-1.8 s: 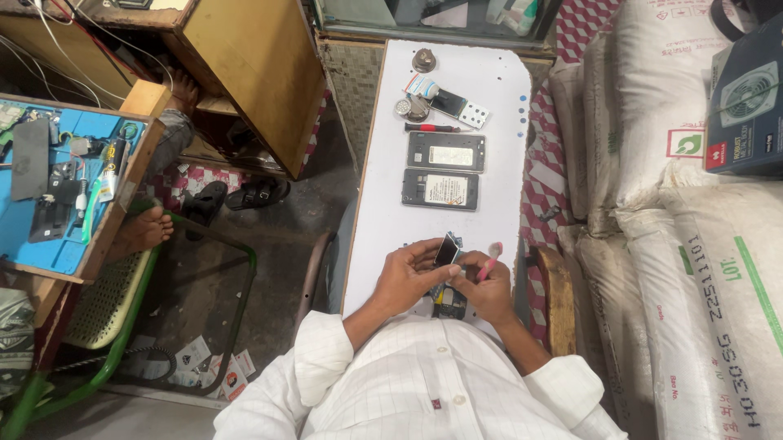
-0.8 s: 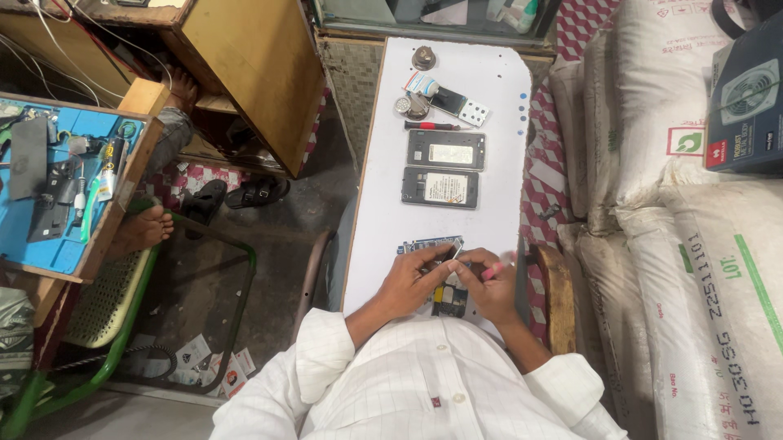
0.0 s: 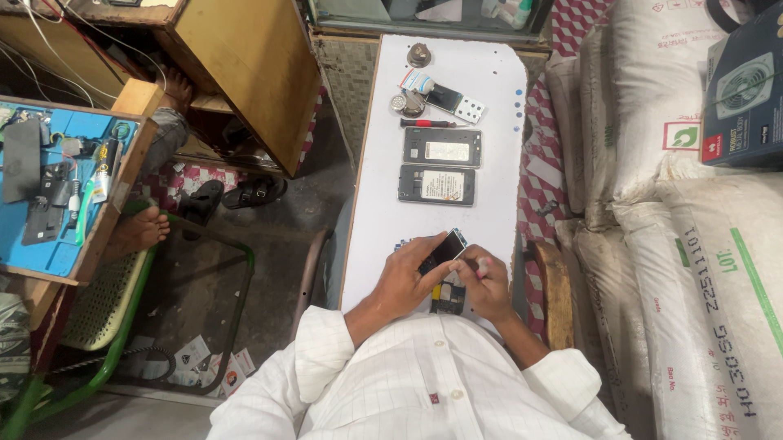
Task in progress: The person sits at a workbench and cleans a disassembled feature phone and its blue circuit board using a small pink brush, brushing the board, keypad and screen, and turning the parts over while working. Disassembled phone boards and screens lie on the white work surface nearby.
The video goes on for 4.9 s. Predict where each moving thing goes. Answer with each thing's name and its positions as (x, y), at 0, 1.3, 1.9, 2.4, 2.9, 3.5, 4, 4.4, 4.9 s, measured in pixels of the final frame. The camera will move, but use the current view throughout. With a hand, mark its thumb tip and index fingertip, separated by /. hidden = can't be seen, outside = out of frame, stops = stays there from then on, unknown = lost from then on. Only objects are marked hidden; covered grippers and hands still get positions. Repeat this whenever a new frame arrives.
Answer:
blue phone circuit board with screen: (438, 259) (440, 256) (439, 254) (439, 255) (437, 257) (261, 186) (308, 156) (373, 160) (436, 271)
pink toothbrush: (482, 269) (496, 250) (489, 240) (490, 239) (494, 238) (512, 235) (512, 237) (510, 236) (506, 240)
left hand: (454, 265)/(443, 233) (454, 270)/(444, 227) (450, 267)/(444, 226) (447, 268)/(446, 228) (448, 268)/(443, 228) (234, 185)/(255, 160) (269, 143)/(308, 123) (352, 145)/(386, 141) (431, 245)/(455, 254)
right hand: (457, 262)/(455, 266) (463, 259)/(460, 270) (460, 259)/(455, 266) (457, 261)/(450, 259) (457, 262)/(455, 255) (479, 249)/(465, 242) (481, 251)/(465, 245) (474, 246)/(465, 239) (466, 251)/(463, 247)

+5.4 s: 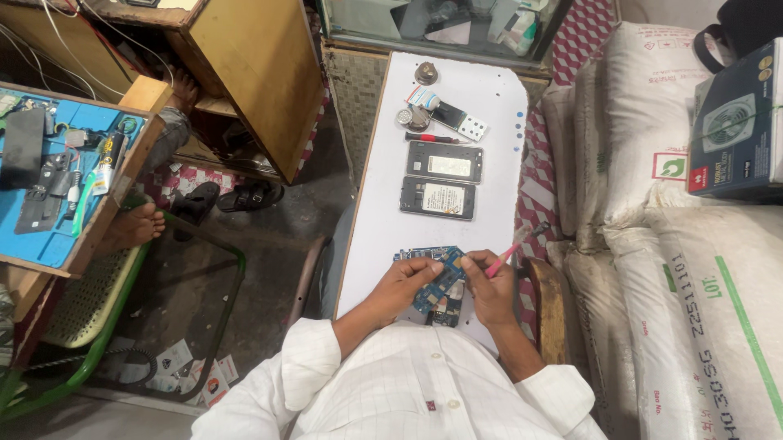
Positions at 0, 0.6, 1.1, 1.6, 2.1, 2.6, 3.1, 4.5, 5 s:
pink toothbrush: (505, 255) (506, 257) (506, 259) (487, 263) (488, 260) (496, 255) (468, 254) (472, 263) (469, 264)
left hand: (440, 266)/(450, 275) (443, 273)/(442, 282) (444, 271)/(442, 279) (438, 264)/(440, 267) (439, 272)/(441, 260) (439, 277)/(439, 257) (439, 275)/(435, 258) (424, 283)/(424, 230) (423, 286)/(424, 234)
right hand: (466, 261)/(463, 261) (464, 264)/(461, 262) (463, 264)/(461, 264) (450, 274)/(450, 275) (449, 276)/(449, 274) (455, 270)/(460, 254) (448, 278)/(434, 273) (438, 280)/(437, 267) (434, 284)/(435, 272)

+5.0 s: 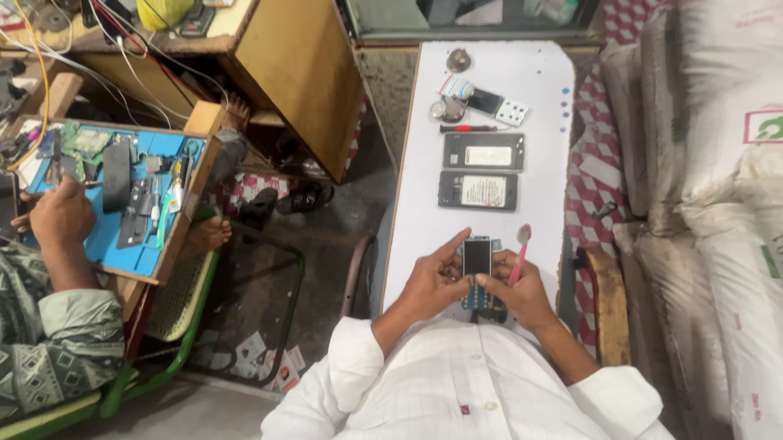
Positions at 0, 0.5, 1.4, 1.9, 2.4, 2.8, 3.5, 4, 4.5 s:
pink toothbrush: (519, 257) (525, 255) (533, 250) (536, 252) (536, 251) stops

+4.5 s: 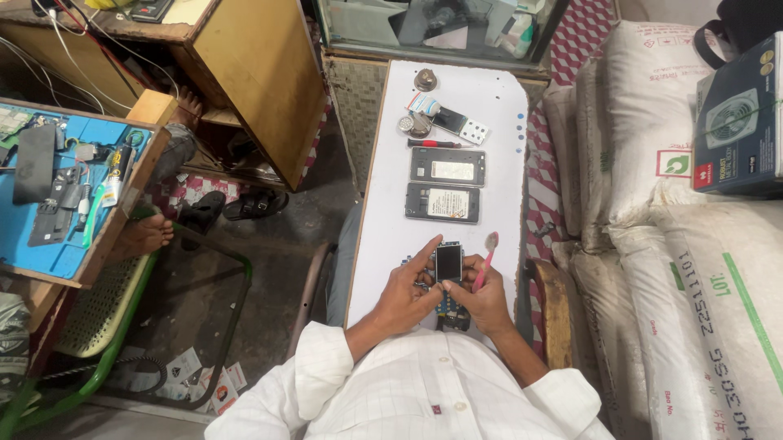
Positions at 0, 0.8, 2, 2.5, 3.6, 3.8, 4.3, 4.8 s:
left hand: (442, 285)/(440, 233) (436, 288)/(433, 238) (441, 286)/(436, 237) (440, 286)/(434, 239) (438, 278)/(423, 231) (441, 281)/(426, 231) (441, 281)/(429, 234) (441, 287)/(435, 236)
right hand: (446, 284)/(451, 268) (448, 286)/(447, 271) (451, 282)/(452, 273) (451, 282)/(451, 275) (451, 283)/(449, 280) (452, 280)/(452, 283) (453, 280)/(454, 290) (450, 281)/(453, 283)

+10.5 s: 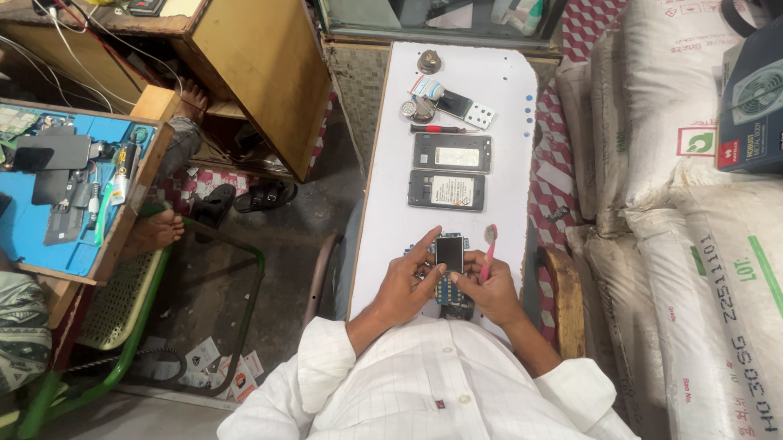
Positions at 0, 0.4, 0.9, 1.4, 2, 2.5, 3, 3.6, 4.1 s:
blue phone circuit board with screen: (449, 269) (447, 262) (442, 238) (446, 236) (434, 234) (443, 254) (442, 258) stops
pink toothbrush: (488, 254) (493, 252) (504, 260) (508, 273) (464, 306) (518, 258) (512, 254) stops
left hand: (442, 268)/(439, 224) (438, 260)/(429, 219) (432, 247)/(415, 207) (436, 241)/(428, 210) (436, 238)/(447, 222) (452, 269)/(443, 225) (449, 273)/(453, 234) (456, 276)/(454, 237) (458, 277)/(455, 236)
right hand: (454, 276)/(451, 263) (459, 272)/(455, 259) (466, 274)/(461, 264) (463, 276)/(465, 263) (440, 295)/(445, 270) (476, 261)/(475, 251) (472, 258)/(472, 256) stops

